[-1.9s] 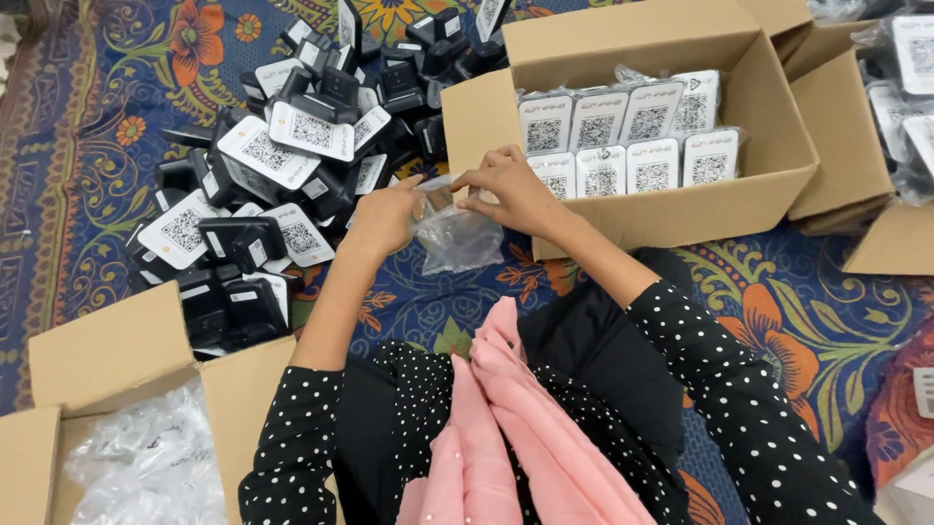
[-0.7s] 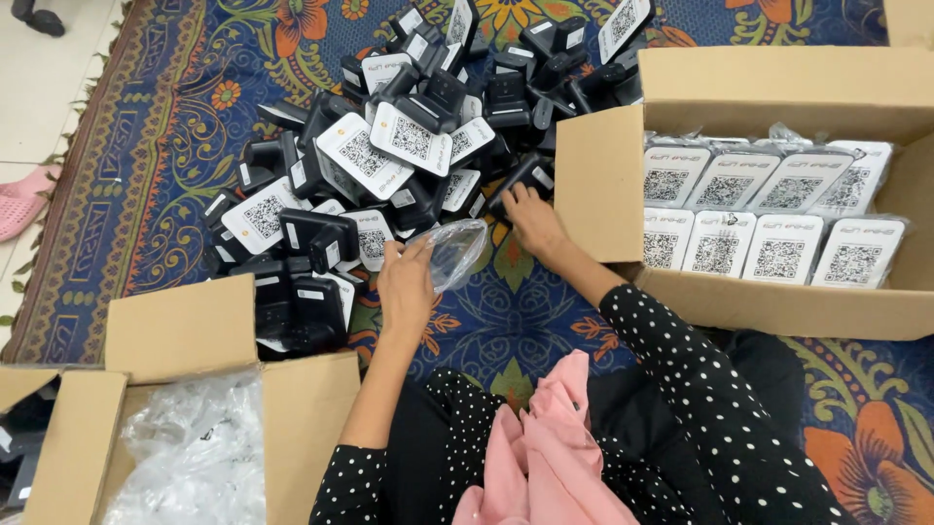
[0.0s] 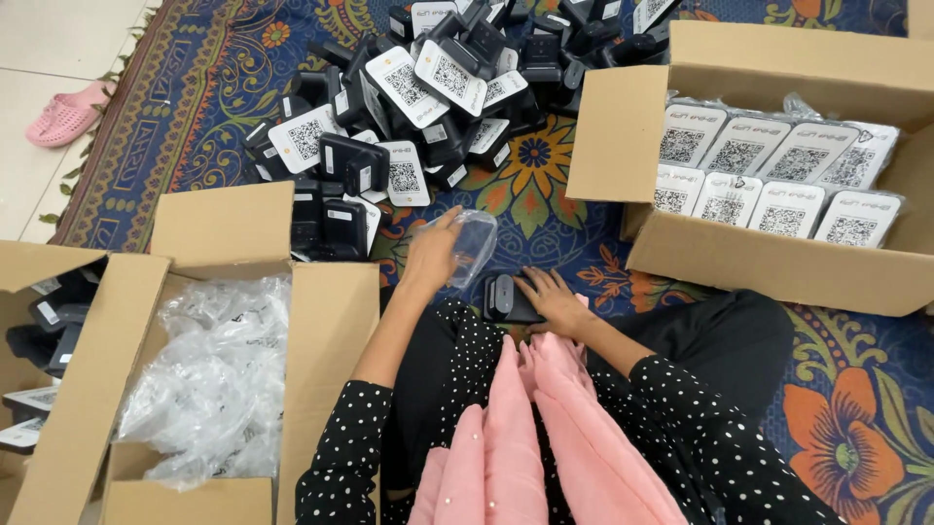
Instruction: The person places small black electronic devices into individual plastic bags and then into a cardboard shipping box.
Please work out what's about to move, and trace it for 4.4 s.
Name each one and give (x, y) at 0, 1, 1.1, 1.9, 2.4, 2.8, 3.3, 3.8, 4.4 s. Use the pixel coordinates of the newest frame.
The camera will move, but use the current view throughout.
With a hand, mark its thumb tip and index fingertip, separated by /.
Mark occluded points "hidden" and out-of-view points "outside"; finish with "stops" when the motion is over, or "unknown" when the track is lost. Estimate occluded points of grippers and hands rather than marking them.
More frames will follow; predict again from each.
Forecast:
clear plastic bag: (466, 246) (518, 211) (534, 211) (527, 225) (538, 250) (549, 238) (568, 244) (557, 254) (558, 254)
black device with QR plate: (514, 299) (606, 215) (591, 219) (539, 223) (537, 255) (548, 243) (563, 258) (555, 264) (557, 264)
left hand: (449, 253)/(459, 223) (504, 211)/(525, 171) (520, 201)/(554, 164) (568, 259)/(590, 222) (506, 236)/(504, 211) (501, 243)/(502, 242) (519, 228)/(502, 169) (553, 214)/(552, 228) (545, 218)/(536, 199)
right hand: (532, 337)/(517, 275) (644, 239)/(623, 230) (629, 235)/(611, 223) (568, 227)/(559, 229) (547, 252)/(538, 240) (582, 202)/(578, 207) (632, 196)/(647, 176) (579, 226)/(576, 225) (564, 224)/(557, 213)

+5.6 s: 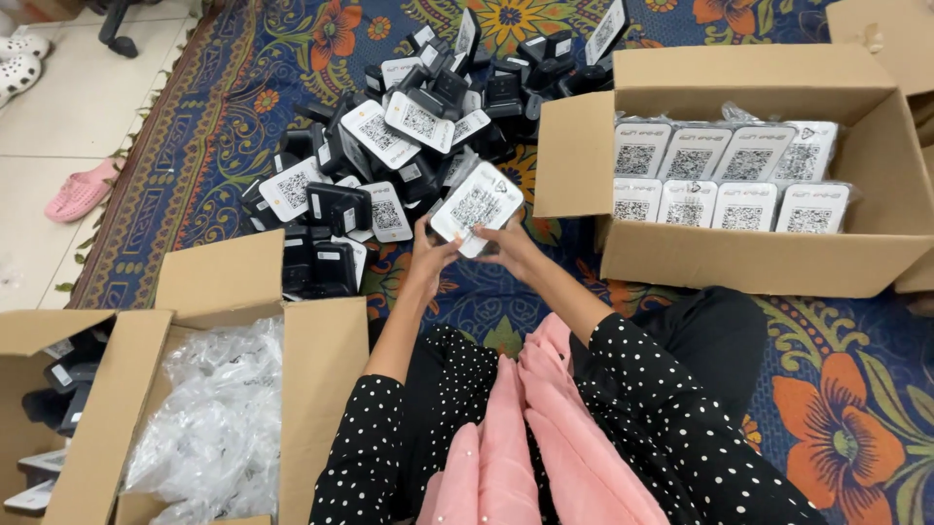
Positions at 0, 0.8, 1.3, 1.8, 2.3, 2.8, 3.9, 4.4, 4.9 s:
clear plastic bag: (477, 207) (832, 154) (812, 167) (805, 161) stops
black device with QR plate: (477, 209) (835, 158) (812, 171) (803, 164) stops
clear plastic bag: hidden hidden hidden hidden hidden hidden (470, 192) (497, 192) (527, 196)
left hand: (458, 239)/(435, 216) (760, 193)/(753, 178) (739, 192)/(760, 151) (696, 204)/(706, 170) (513, 187)/(509, 155) (254, 281)/(245, 278) (429, 190)/(427, 185) (446, 201)/(452, 173) (455, 179)/(454, 138)
right hand: (479, 227)/(493, 210) (817, 189)/(859, 138) (798, 197)/(818, 166) (732, 222)/(776, 196) (530, 179)/(546, 144) (280, 296)/(269, 271) (523, 142)/(526, 159) (569, 159)/(523, 162) (539, 177)/(505, 160)

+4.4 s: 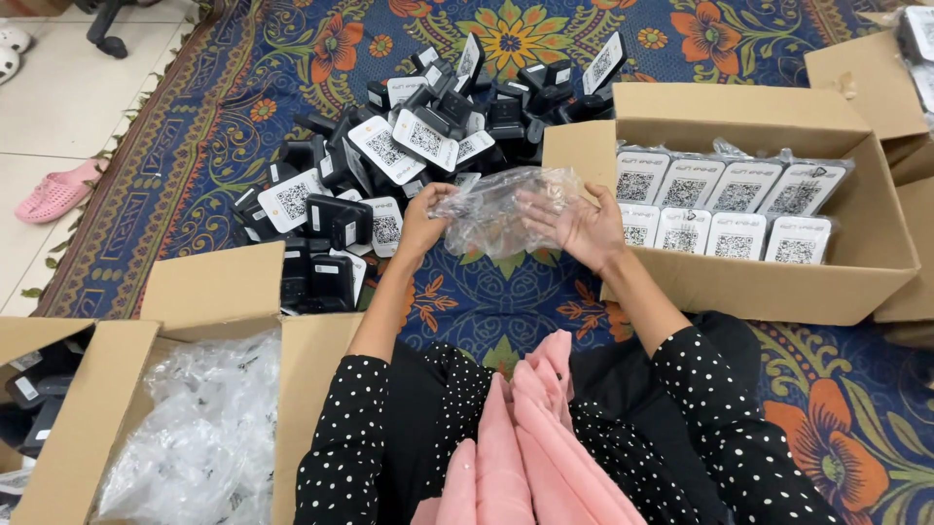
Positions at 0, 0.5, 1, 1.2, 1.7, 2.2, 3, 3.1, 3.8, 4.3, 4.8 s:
clear plastic bag: (504, 211) (536, 217) (547, 229) (507, 214) (497, 219) (440, 250) (315, 210) (324, 212) (375, 226) (458, 240) (455, 246)
black device with QR plate: (384, 226) (384, 226) (384, 226) (384, 226) (384, 226) (384, 226) (377, 233) (375, 234) (472, 278) (539, 307) (524, 307)
left hand: (449, 220)/(456, 191) (461, 198)/(463, 157) (485, 176)/(486, 175) (437, 174)/(438, 170) (526, 210)/(487, 172) (438, 259)/(449, 251) (306, 240)/(304, 214) (323, 241)/(323, 213) (374, 248)/(382, 217) (472, 259)/(481, 231) (460, 269)/(476, 235)
right hand: (579, 182)/(531, 183) (551, 199)/(513, 180) (544, 198)/(504, 182) (583, 184)/(539, 173) (574, 192)/(543, 185) (522, 222)/(498, 239) (393, 228)/(380, 206) (395, 236)/(383, 212) (380, 304)/(359, 271) (530, 305)/(518, 266) (526, 325)/(539, 294)

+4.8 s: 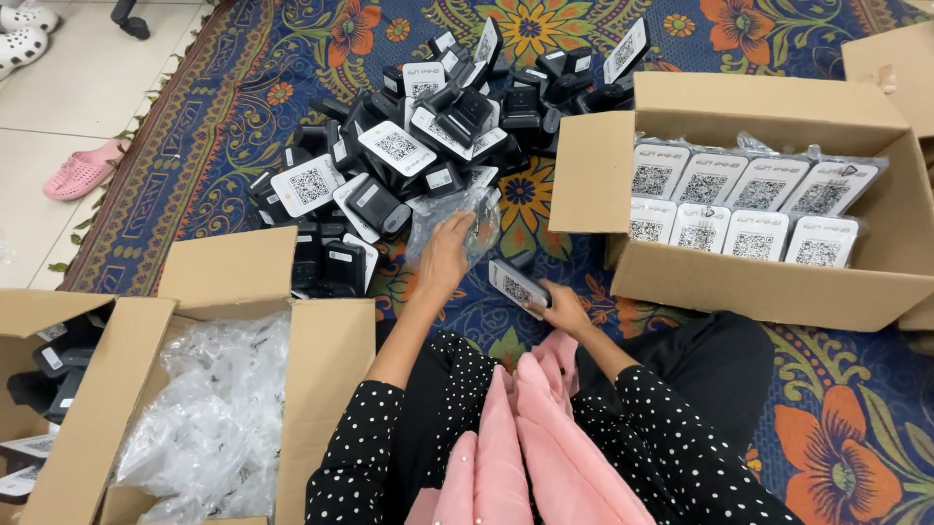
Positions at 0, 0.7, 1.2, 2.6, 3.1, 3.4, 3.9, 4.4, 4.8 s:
clear plastic bag: (451, 225) (520, 209) (492, 183) (505, 269) (516, 250) (524, 256) (514, 257) (517, 267) (522, 284)
black device with QR plate: (520, 287) (588, 197) (551, 228) (508, 281) (516, 260) (523, 263) (520, 280) (520, 284) (522, 293)
left hand: (455, 247)/(471, 214) (512, 231)/(533, 185) (495, 223)/(523, 179) (475, 254)/(486, 230) (477, 253)/(480, 247) (481, 258)/(479, 251) (455, 223)/(444, 203) (495, 245)/(494, 237) (511, 253)/(507, 250)
right hand: (522, 306)/(536, 276) (622, 219)/(594, 207) (576, 237)/(569, 236) (519, 262)/(515, 261) (556, 249)/(556, 245) (572, 240)/(570, 237) (559, 203)/(562, 194) (534, 243)/(529, 235) (526, 260)/(514, 242)

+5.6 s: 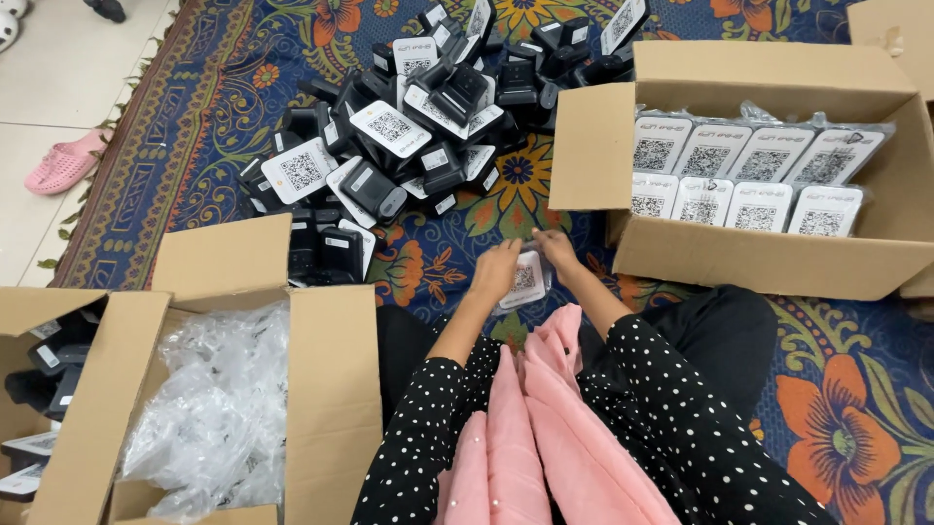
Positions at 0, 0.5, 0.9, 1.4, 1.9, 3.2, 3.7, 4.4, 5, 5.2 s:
clear plastic bag: (522, 277) (494, 219) (574, 148) (677, 160) (668, 171) hidden hidden (657, 204) stops
black device with QR plate: (522, 279) (490, 220) (574, 152) (678, 161) (669, 171) hidden hidden (657, 207) stops
clear plastic bag: hidden hidden hidden hidden hidden (225, 339) (220, 330) (473, 265) (541, 265) (537, 261)
left hand: (519, 265)/(519, 243) (471, 240)/(465, 234) (553, 194)/(533, 165) (641, 176)/(628, 155) (626, 190)/(645, 163) (243, 315)/(215, 322) (248, 313)/(223, 309) (478, 227)/(470, 231) (527, 196)/(511, 215) (526, 195)/(500, 215)
right hand: (533, 228)/(530, 241) (511, 232)/(529, 223) (580, 180)/(607, 131) (677, 187)/(709, 129) (658, 199)/(664, 161) (292, 339)/(291, 330) (318, 321)/(299, 300) (500, 262)/(510, 224) (568, 223)/(565, 227) (580, 218)/(577, 221)

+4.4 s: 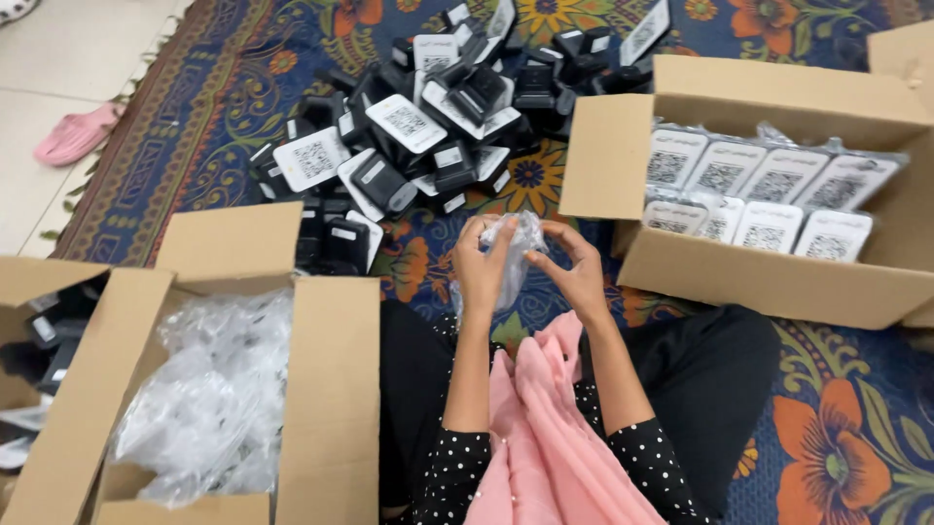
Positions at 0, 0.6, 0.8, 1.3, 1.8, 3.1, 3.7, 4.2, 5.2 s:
clear plastic bag: (501, 260) (570, 264) (567, 260) (568, 244) (475, 182) (539, 189) (602, 207) (554, 226) (510, 209)
left hand: (510, 221)/(501, 225) (563, 193)/(544, 211) (563, 192)/(533, 210) (558, 240)/(557, 236) (456, 196)/(467, 191) (560, 225)/(550, 194) (521, 221)/(479, 189) (491, 151)/(491, 155) (535, 259)/(552, 236)
right hand: (527, 259)/(539, 222) (601, 224)/(597, 228) (613, 220)/(609, 222) (628, 214)/(621, 220) (605, 219)/(572, 236) (583, 236)/(562, 212) (678, 202)/(620, 149) (659, 234)/(570, 188) (575, 209)/(543, 206)

